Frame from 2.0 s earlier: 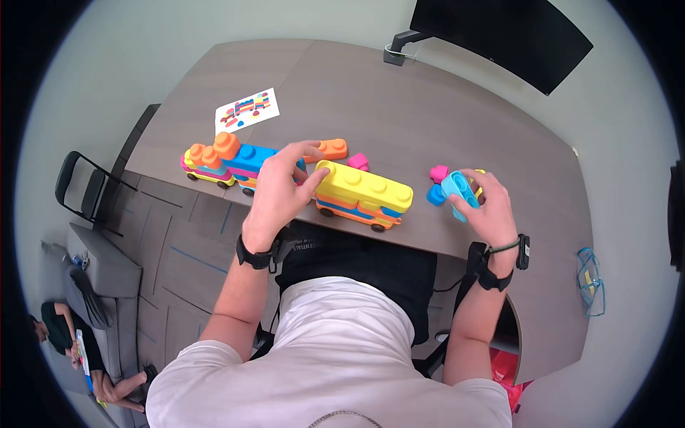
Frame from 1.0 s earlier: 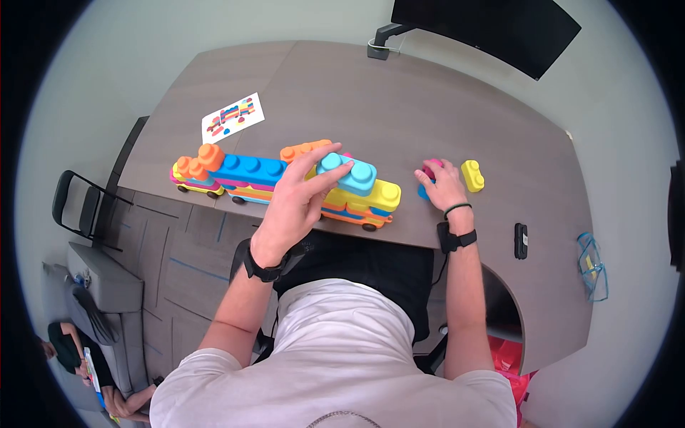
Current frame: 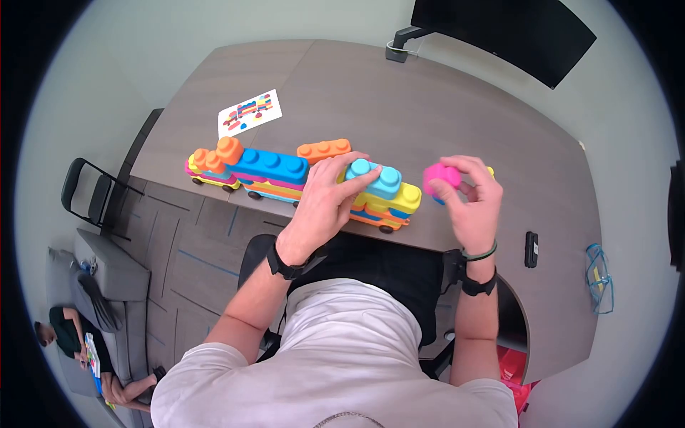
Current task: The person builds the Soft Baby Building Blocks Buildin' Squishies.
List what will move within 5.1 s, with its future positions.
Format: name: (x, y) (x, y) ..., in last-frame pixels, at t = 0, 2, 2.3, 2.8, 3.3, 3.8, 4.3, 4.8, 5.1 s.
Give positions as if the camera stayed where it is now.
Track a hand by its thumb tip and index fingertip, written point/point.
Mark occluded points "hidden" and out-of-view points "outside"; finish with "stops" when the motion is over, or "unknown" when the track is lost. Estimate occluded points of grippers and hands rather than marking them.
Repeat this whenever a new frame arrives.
toy block train with three wagons: (294, 184) (294, 184) (294, 184) (281, 183) (340, 196) (447, 212) (495, 236) (444, 194) (400, 168)
light blue two-stud block: (374, 178) (377, 178) (376, 178) (375, 179) (453, 195) (538, 224) (561, 243) (532, 231) (483, 211)
pink single-stud block: (441, 179) (408, 193) (408, 193) (407, 194) (483, 202) (555, 236) (570, 262) (550, 245) (508, 225)
left hand: (349, 189)/(378, 165) (360, 189)/(377, 168) (360, 189)/(377, 169) (357, 191)/(375, 172) (290, 176)/(285, 135) (361, 204)/(374, 179) (425, 216)/(448, 202) (374, 136)/(397, 128) (356, 102)/(374, 97)
right hand: (429, 178)/(441, 160) (390, 205)/(405, 170) (391, 205)/(405, 170) (392, 206)/(403, 171) (468, 217)/(476, 186) (540, 248)/(550, 223) (556, 269)/(571, 249) (532, 257)/(545, 232) (491, 237)/(503, 209)

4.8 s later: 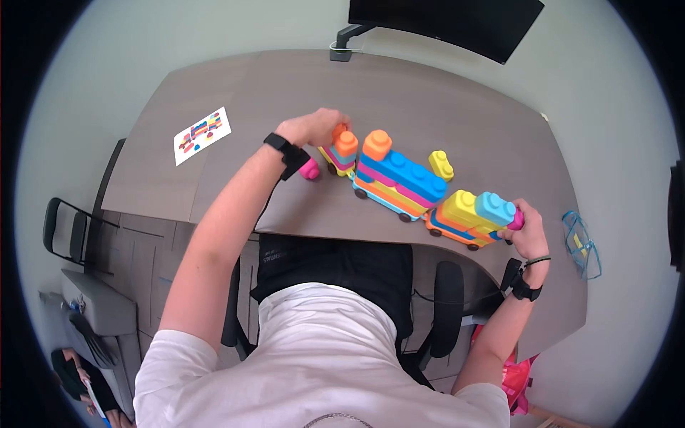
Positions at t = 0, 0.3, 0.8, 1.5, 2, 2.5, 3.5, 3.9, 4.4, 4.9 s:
toy block train with three wagons: (398, 186) (352, 167) (325, 120) (298, 101) (350, 101) stops
light blue two-stud block: (496, 209) (442, 197) (391, 150) (376, 92) (437, 96) stops
pink single-stud block: (516, 219) (467, 206) (404, 175) (398, 99) (456, 105) stops
yellow two-stud block: (441, 165) (441, 165) (441, 165) (441, 165) (441, 165) (436, 163) (419, 152) (362, 165) (358, 174) (358, 174)
orange three-stud block: (274, 159) (274, 159) (274, 159) (274, 159) (274, 159) (276, 152) (284, 149) (286, 144) stops
left hand: (326, 140)/(348, 129) (307, 109)/(323, 103) (274, 95)/(274, 74) (244, 106)/(236, 91) (280, 107)/(282, 86) (283, 147)/(281, 132) (286, 154)/(289, 138) (287, 150)/(293, 133) stops
right hand: (499, 234)/(509, 207) (451, 220)/(460, 192) (393, 181)/(412, 169) (393, 113)/(396, 91) (447, 118)/(455, 95) (437, 145)/(452, 145) (416, 159)/(429, 150) (361, 177)/(372, 160) (359, 187)/(368, 168) (365, 184)/(373, 163)

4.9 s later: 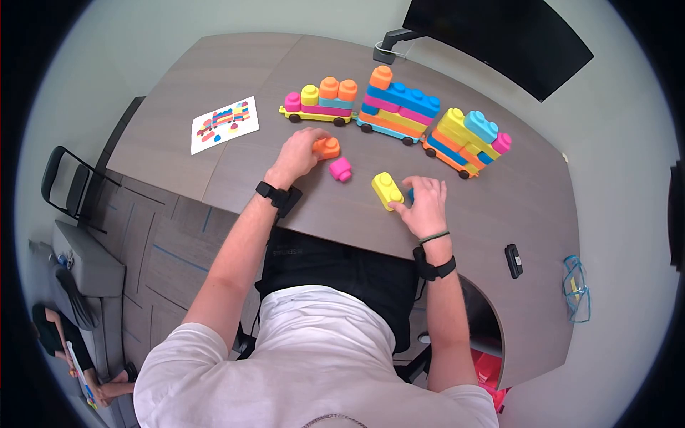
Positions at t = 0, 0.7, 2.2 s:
right hand: (393, 203)/(405, 183) (417, 197)/(424, 182) (410, 195)/(418, 180)

